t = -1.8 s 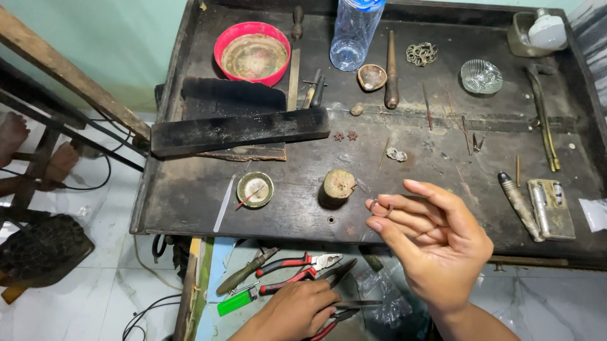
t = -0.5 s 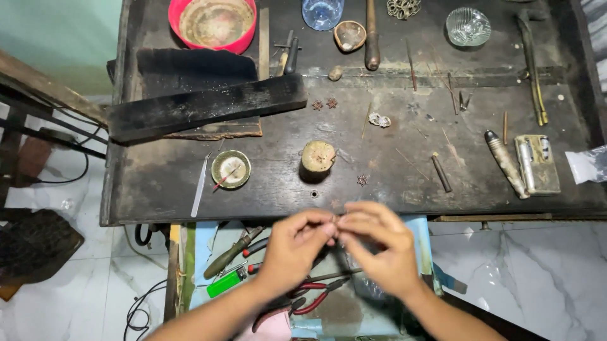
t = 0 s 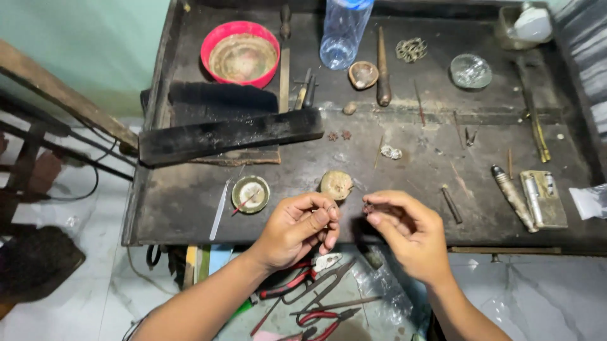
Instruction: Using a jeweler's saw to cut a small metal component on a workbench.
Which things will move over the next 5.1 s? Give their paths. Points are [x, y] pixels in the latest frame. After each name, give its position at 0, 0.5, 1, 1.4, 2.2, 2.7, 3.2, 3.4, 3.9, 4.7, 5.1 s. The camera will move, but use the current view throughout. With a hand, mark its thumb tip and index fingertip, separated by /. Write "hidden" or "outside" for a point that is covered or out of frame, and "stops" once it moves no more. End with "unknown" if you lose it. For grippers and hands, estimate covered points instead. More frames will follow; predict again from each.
thin copper ring band: [334, 213] [344, 233] [350, 240] [347, 238] [346, 238] [347, 237] [346, 237] [345, 237] [346, 233] stops
flower-shaped copper ring setting: [368, 207] [362, 226] [360, 232] [361, 233] [359, 235] [360, 236] [358, 236] [356, 236] stops
left hand: [328, 214]/[333, 219] [336, 234]/[338, 239] [338, 243]/[343, 245] [338, 238]/[340, 250] [339, 238]/[342, 250] [338, 239]/[343, 250] [340, 238]/[343, 249] [340, 236]/[344, 249] [338, 231]/[344, 242] [338, 229]/[343, 237] [338, 233]/[347, 237]
right hand: [371, 218]/[370, 202] [363, 235]/[367, 220] [363, 241]/[373, 230] [361, 243]/[376, 227] [361, 243]/[375, 232] [361, 245]/[374, 232] [359, 243]/[371, 234] [357, 243]/[368, 234] [354, 240]/[364, 231] [349, 239]/[357, 231] [348, 237]/[355, 231]

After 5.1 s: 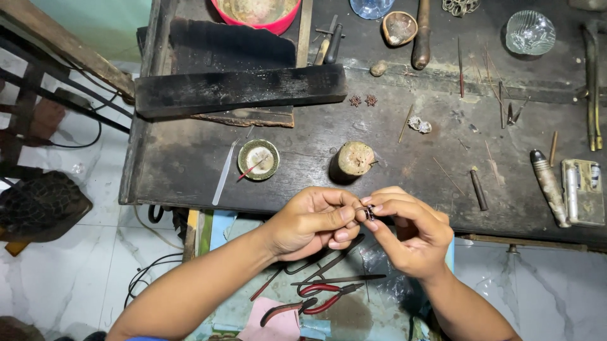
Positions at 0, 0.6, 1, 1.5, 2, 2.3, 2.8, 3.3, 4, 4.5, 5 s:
thin copper ring band: [361, 211] [359, 208] [358, 207] [357, 206] stops
flower-shaped copper ring setting: [370, 213] [366, 210] [365, 209] [364, 208] stops
left hand: [353, 212]/[362, 217] [351, 209]/[359, 213] [351, 206]/[359, 210] [351, 207]/[358, 211] [349, 206]/[357, 209] [349, 206]/[356, 211] [349, 204]/[356, 209] stops
right hand: [363, 218]/[372, 212] [363, 217]/[370, 211] [362, 214]/[368, 209] [362, 214]/[367, 210] stops

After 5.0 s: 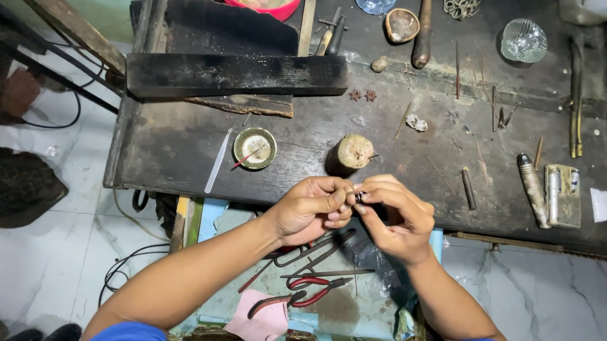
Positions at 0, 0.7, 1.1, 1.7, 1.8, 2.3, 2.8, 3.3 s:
thin copper ring band: [352, 196] [366, 201] [372, 216] [365, 215] [367, 219] hidden hidden hidden
flower-shaped copper ring setting: [359, 198] [373, 199] [375, 216] [370, 215] [370, 220] [371, 230] stops
left hand: [346, 193]/[351, 200] [350, 199]/[361, 196] [364, 223]/[367, 214] [360, 216]/[362, 209] [362, 220]/[362, 213] [359, 230]/[364, 223] [355, 230]/[364, 223] [360, 241]/[365, 226]
right hand: [356, 201]/[363, 199] [372, 208]/[379, 197] [380, 229]/[378, 206] [369, 224]/[374, 213] [372, 229]/[379, 220] [373, 237]/[378, 232] [368, 236]/[377, 233] [371, 238]/[383, 232]

